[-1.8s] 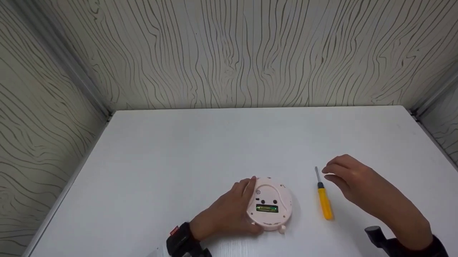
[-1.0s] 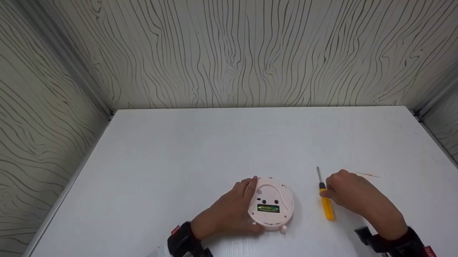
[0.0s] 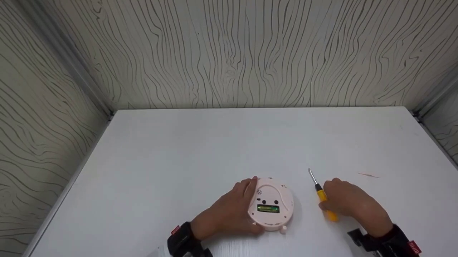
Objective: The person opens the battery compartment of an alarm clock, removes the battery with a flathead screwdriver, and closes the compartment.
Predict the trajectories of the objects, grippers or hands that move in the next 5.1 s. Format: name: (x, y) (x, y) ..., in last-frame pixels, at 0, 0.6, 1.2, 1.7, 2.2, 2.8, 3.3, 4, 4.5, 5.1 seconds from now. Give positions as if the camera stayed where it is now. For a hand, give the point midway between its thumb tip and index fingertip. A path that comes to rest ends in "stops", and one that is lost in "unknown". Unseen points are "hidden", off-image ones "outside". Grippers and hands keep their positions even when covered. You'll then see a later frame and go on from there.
yellow-handled flathead screwdriver: (323, 196) (325, 189) (340, 168) (358, 152) (357, 153) (339, 162) (316, 172) (304, 179) (302, 181) (288, 193)
right hand: (330, 209) (338, 201) (348, 177) (368, 156) (367, 156) (348, 165) (323, 177) (316, 177) (312, 183) (292, 197)

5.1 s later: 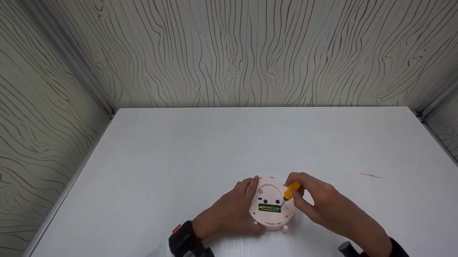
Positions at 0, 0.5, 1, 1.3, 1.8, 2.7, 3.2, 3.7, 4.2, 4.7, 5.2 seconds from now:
yellow-handled flathead screwdriver: (290, 193) (287, 194) (285, 196) (288, 198) (288, 201) (291, 204) (313, 203) (316, 209) (310, 209) (315, 199) (317, 195)
right hand: (294, 197) (290, 200) (288, 203) (292, 205) (291, 207) (297, 210) (327, 209) (330, 217) (322, 217) (329, 209) (331, 206)

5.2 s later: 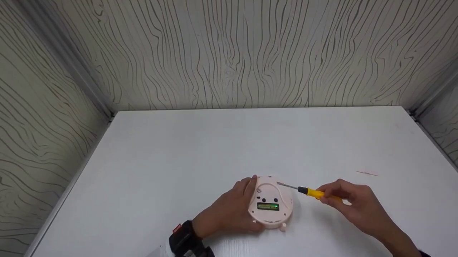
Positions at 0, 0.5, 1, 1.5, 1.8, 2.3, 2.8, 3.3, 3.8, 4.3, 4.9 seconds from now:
yellow-handled flathead screwdriver: (313, 193) (337, 175) (348, 171) (342, 176) (333, 191) (334, 198) stops
left hand: (269, 206) (268, 206) (268, 206) (268, 206) (268, 206) (267, 206) (268, 206) (270, 208) (279, 218) (283, 226) (281, 228)
right hand: (327, 203) (345, 189) (354, 185) (347, 191) (339, 202) (338, 206) (337, 206) (340, 181) (337, 183) (335, 185) unknown

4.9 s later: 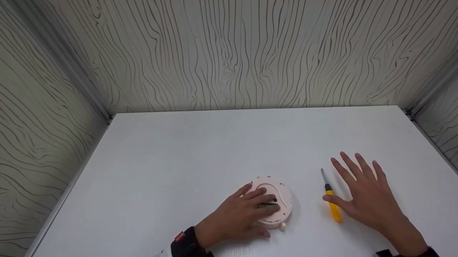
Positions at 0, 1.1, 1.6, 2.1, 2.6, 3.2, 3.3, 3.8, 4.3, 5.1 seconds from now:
green and gold battery: (268, 206) hidden hidden hidden hidden hidden hidden hidden (237, 192) (182, 195)
left hand: (280, 228) (281, 222) (275, 219) (273, 218) (271, 217) (267, 214) (264, 212) (256, 213) (237, 203) (181, 206)

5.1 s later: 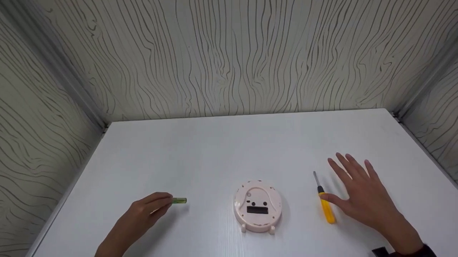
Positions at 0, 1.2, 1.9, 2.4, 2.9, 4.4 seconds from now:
green and gold battery: (177, 201) (182, 209) stops
left hand: (177, 212) (182, 217) (192, 209) (195, 206) (221, 207) unknown

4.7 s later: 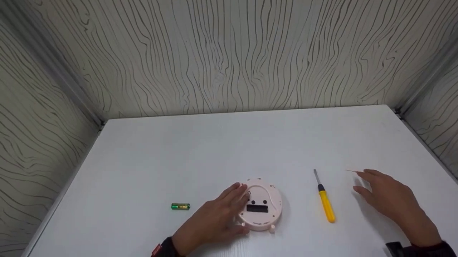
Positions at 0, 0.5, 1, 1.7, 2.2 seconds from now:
right hand: (361, 190) (365, 200) (366, 199) (363, 182) unknown

